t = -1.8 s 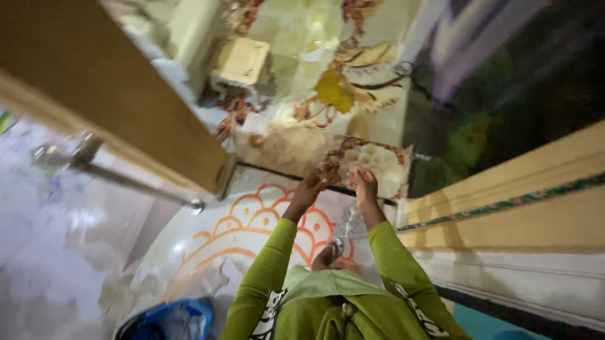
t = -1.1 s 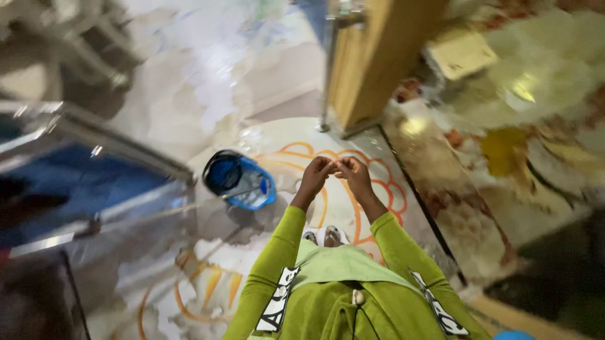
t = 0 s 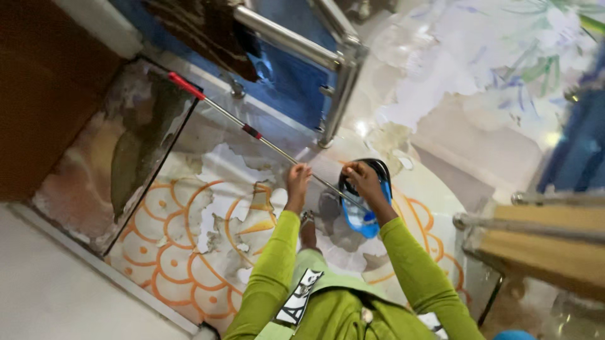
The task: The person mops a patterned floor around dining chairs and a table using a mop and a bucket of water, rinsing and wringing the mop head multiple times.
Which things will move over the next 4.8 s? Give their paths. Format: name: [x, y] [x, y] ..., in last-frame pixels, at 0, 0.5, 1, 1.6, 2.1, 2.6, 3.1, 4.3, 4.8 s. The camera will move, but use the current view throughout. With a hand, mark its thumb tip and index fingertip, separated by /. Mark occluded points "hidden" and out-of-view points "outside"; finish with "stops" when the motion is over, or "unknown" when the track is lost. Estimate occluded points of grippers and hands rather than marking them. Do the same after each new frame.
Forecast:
mop with steel pole and red grip: [265, 141] [265, 141] [295, 144] [443, 202] [425, 244] [453, 210] [475, 236] [479, 185] [432, 180]
left hand: [308, 164]/[308, 163] [256, 133]/[250, 134] [280, 119]/[279, 117] [406, 181]/[407, 177] [402, 208]/[402, 206] [428, 244]/[432, 229] [476, 252]/[475, 241] [421, 168]/[424, 168] [443, 195]/[452, 183]
right hand: [349, 169]/[346, 167] [308, 149]/[306, 149] [322, 155]/[323, 149] [427, 189]/[420, 197] [419, 232]/[424, 237] [445, 228]/[449, 230] [429, 223]/[438, 215] [456, 168]/[447, 177] [402, 181]/[405, 178]

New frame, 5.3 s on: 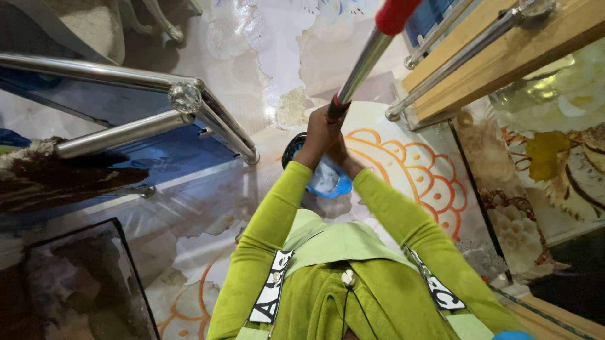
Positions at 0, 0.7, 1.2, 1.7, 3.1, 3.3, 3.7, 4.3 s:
mop with steel pole and red grip: [337, 110] [329, 113] [330, 110] [326, 116] [326, 118] [334, 115] [345, 117] [327, 116]
left hand: [349, 116]/[346, 109] [337, 111]/[333, 109] [336, 109]/[333, 110] [338, 111]/[330, 114] [336, 113]/[331, 112] [345, 114]/[340, 114] [353, 112]/[348, 117] [339, 112]/[331, 114]
right hand: [309, 140]/[312, 133] [302, 133]/[303, 126] [303, 127]/[310, 118] [302, 136]/[297, 125] [296, 132]/[299, 131] [299, 129]/[303, 129] [307, 129]/[312, 133] [302, 128]/[310, 136]

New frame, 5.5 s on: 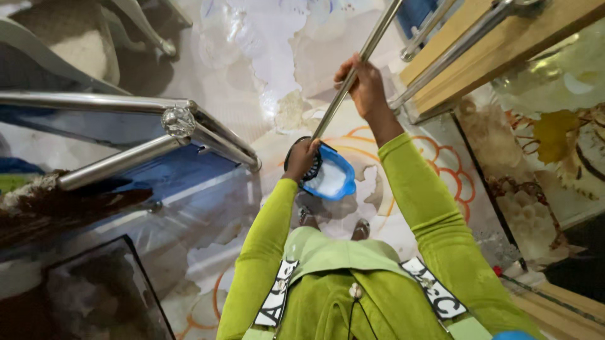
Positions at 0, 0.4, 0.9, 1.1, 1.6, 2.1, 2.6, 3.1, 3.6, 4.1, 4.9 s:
mop with steel pole and red grip: [338, 98] [298, 118] [291, 127] [303, 120] [324, 123] [372, 130] [377, 118] [423, 110] [544, 136] outside outside
blue mop bucket with black wringer: [321, 170] [321, 170] [321, 170] [320, 168] [320, 171] [344, 184] [418, 210] [449, 219] [463, 227] [501, 234] [592, 213]
left hand: [316, 141]/[314, 147] [283, 170]/[281, 181] [281, 168]/[280, 179] [287, 165]/[284, 177] [299, 175]/[295, 187] [334, 177]/[325, 187] [349, 175]/[338, 186] [396, 160]/[382, 169] [479, 168]/[459, 171] [543, 160]/[518, 160] outside
right hand: [356, 61]/[349, 74] [314, 136]/[305, 150] [296, 141]/[289, 148] [292, 143]/[288, 152] [310, 149]/[309, 157] [365, 171]/[363, 182] [446, 194]/[435, 203] [498, 219]/[484, 226] [529, 227]/[513, 235] [554, 234]/[559, 236] outside

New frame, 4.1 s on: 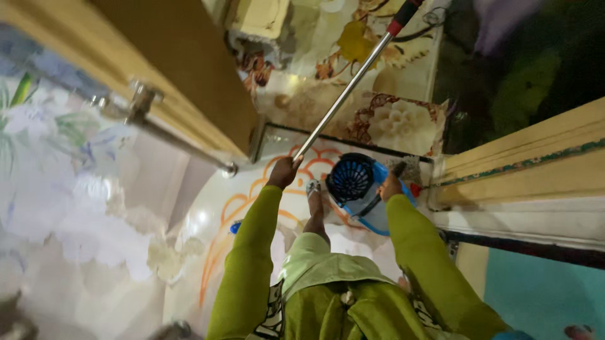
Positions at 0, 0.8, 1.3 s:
mop with steel pole and red grip: [336, 106] outside outside
blue mop bucket with black wringer: [369, 193] [406, 98] [412, 61]
left hand: [303, 156]/[296, 166] [353, 31]/[341, 44] outside
right hand: [379, 176]/[386, 171] [430, 78]/[430, 78] [427, 50]/[441, 41]

